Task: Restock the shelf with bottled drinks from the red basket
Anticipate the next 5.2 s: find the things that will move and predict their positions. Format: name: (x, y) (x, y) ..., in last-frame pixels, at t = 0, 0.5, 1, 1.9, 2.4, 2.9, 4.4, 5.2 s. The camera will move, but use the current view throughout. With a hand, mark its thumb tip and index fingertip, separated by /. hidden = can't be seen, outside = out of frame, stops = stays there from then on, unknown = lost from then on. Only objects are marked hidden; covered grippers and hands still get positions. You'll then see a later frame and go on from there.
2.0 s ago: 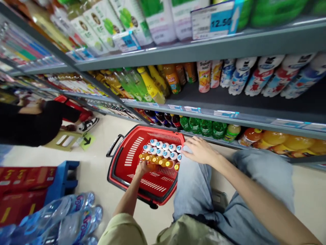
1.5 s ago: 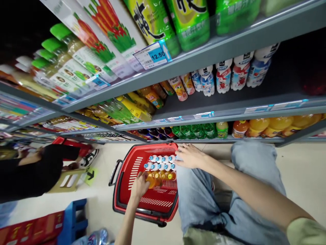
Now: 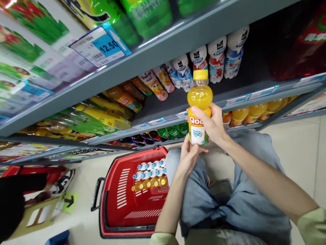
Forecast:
orange Qoo juice bottle: (199, 109) (196, 116) (203, 121) (197, 124) (199, 130) (191, 160) (124, 124) (141, 106)
left hand: (198, 145)/(197, 133) (199, 143)/(189, 133) (197, 144)/(186, 136) (198, 145)/(189, 145) (185, 142)/(187, 133) (182, 145)/(180, 127) (99, 114)/(89, 106) (127, 87)/(123, 90)
right hand: (191, 107)/(192, 107) (185, 109)/(189, 109) (224, 85)/(208, 97) (197, 98)/(199, 101) (194, 106)/(197, 101) (175, 145)/(174, 130) (187, 153)/(181, 144) (187, 157)/(183, 147)

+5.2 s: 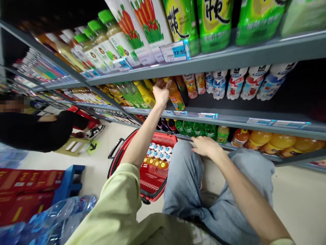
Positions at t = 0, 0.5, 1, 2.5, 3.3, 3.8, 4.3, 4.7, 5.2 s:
orange Qoo juice bottle: (175, 95) (175, 93) (175, 88) stops
left hand: (173, 78)/(168, 80) (181, 107)/(173, 98) (180, 97)/(175, 93) (179, 91)/(168, 83) (143, 137)/(142, 134) (142, 165)/(142, 161) (156, 163)/(155, 159) (167, 169)/(171, 166) (169, 170)/(170, 163)
right hand: (193, 150)/(193, 141) (193, 150)/(193, 142) (193, 150)/(192, 143) (193, 149)/(191, 143) (193, 150)/(191, 144) (193, 151)/(194, 145) (194, 151)/(198, 147) stops

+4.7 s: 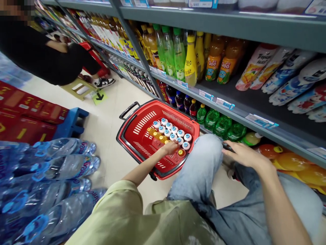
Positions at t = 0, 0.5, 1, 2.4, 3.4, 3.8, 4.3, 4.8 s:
Tropicana mango juice bottle: (173, 153) (173, 153) (174, 152) hidden (254, 115) (277, 116) (254, 111) (235, 99)
left hand: (175, 151)/(178, 149) (175, 152)/(178, 146) (176, 150)/(176, 144) (195, 113)/(201, 112) (239, 73)/(223, 80) (245, 70)/(217, 81) (243, 82)/(228, 84) (227, 104)/(208, 88)
right hand: (223, 150)/(223, 143) (223, 149)/(223, 144) (223, 149)/(223, 144) (203, 144)/(214, 118) (231, 134)/(241, 127) (250, 131)/(265, 129) (233, 129)/(228, 128) (210, 139)/(217, 126)

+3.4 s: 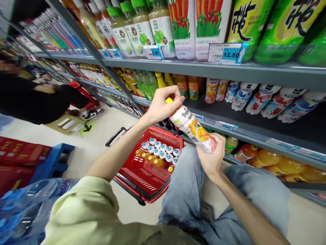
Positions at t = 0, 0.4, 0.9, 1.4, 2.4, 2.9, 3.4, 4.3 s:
Tropicana mango juice bottle: (191, 127) (196, 126) (192, 124) (181, 117) (207, 94) stops
left hand: (184, 98)/(176, 103) (183, 97)/(170, 106) (190, 103)/(184, 104) (186, 120)/(173, 109) (211, 101)/(204, 85) (208, 108)/(203, 97) (209, 106)/(205, 96) (195, 106)/(194, 97)
right hand: (200, 142)/(207, 135) (210, 137)/(218, 133) (197, 138)/(199, 137) (189, 150)/(195, 137) (189, 149)/(191, 142) stops

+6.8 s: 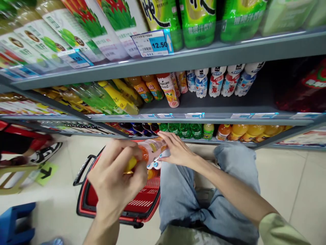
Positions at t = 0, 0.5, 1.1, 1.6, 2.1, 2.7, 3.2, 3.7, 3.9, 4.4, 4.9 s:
Tropicana mango juice bottle: (148, 152) (165, 125) (170, 137) (162, 130) (155, 135) (141, 119) (158, 101) (160, 98) (160, 98) (164, 97) (160, 96)
left hand: (137, 160)/(141, 164) (151, 107)/(159, 95) (150, 103)/(144, 112) (154, 104)/(150, 109) (143, 116)/(140, 125) (129, 104)/(124, 108) (151, 92)/(145, 94) (153, 84)/(147, 85) (153, 80)/(150, 84) (171, 94)/(159, 85) (168, 102)/(158, 95)
right hand: (160, 157)/(156, 134) (165, 148)/(178, 136) (181, 136)/(161, 158) (164, 149)/(175, 137) (164, 149)/(176, 140) (162, 159)/(166, 148) stops

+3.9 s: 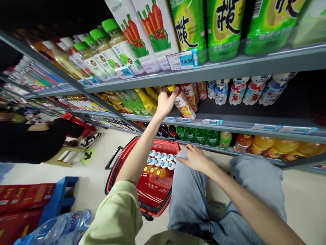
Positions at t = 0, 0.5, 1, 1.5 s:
left hand: (177, 87)/(174, 90) (192, 100)/(182, 91) (188, 106)/(180, 100) (190, 107)/(181, 100)

